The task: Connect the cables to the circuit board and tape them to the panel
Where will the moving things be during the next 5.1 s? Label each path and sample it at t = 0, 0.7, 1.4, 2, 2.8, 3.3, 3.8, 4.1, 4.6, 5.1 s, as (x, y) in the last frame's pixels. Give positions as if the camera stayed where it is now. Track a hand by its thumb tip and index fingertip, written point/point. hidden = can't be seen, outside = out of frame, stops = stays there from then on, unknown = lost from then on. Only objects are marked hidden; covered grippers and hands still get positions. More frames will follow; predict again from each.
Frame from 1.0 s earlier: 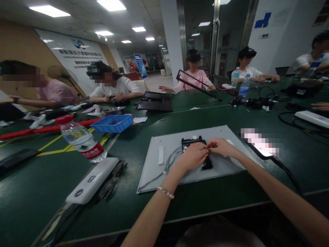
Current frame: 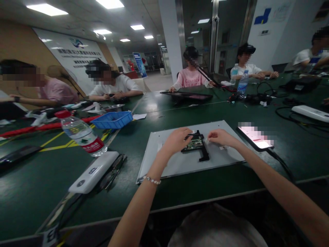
white tape strip: (159, 147) (160, 148) (167, 145) (171, 153) (169, 154) stops
left hand: (191, 138)/(193, 134) (161, 146)/(162, 141) (162, 137)/(161, 137) (166, 146)/(166, 147) (164, 146)/(166, 141) (173, 159)/(171, 149) (173, 154)/(171, 146) (189, 139)/(193, 135) (194, 141)/(202, 139) (198, 146)/(207, 143)

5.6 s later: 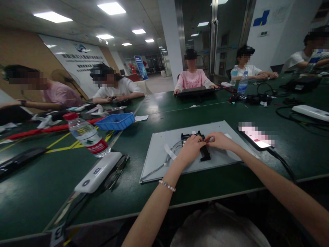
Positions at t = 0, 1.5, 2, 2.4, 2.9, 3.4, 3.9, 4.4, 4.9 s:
white tape strip: (170, 152) (170, 152) (170, 152) (170, 152) (170, 152) (170, 152) (170, 153) (161, 149) (161, 150)
left hand: (200, 146)/(207, 145) (200, 147)/(207, 145) (200, 148)/(207, 145) (200, 148)/(207, 144) (199, 143)/(203, 138) (167, 141)/(167, 136) (163, 147)/(167, 146) (157, 143)/(161, 139) (195, 136)/(202, 135)
right hand: (208, 144)/(205, 143) (208, 143)/(206, 144) (208, 143)/(207, 143) (209, 141)/(207, 141) (212, 137)/(210, 137) (212, 141)/(211, 141) (213, 139)/(211, 139) (213, 139)/(211, 139) (210, 142)/(209, 143)

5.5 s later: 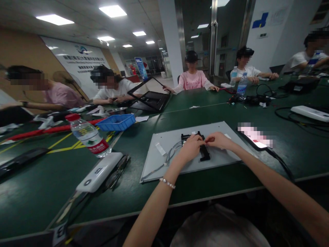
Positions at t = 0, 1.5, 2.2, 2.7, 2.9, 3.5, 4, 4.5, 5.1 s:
white tape strip: (160, 149) (160, 149) (164, 145) (169, 154) (168, 154) (171, 158) stops
left hand: (199, 145)/(207, 145) (168, 139)/(170, 134) (158, 141)/(160, 141) (167, 149)/(169, 147) (167, 148)/(168, 142) (174, 155)/(172, 153) (172, 154)/(171, 153) (172, 154)/(171, 153) (170, 151)/(169, 153)
right hand: (207, 144)/(205, 145) (210, 140)/(207, 142) (204, 142)/(199, 135) (172, 183)/(169, 163) (171, 182)/(169, 165) (174, 179)/(172, 164) (178, 176)/(173, 164) stops

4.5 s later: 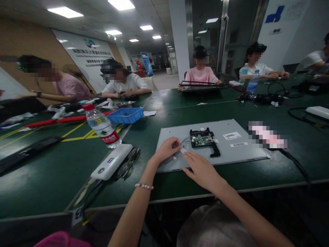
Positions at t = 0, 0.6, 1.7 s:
left hand: (181, 147)/(180, 146) (179, 145)/(178, 146) (177, 140)/(176, 143)

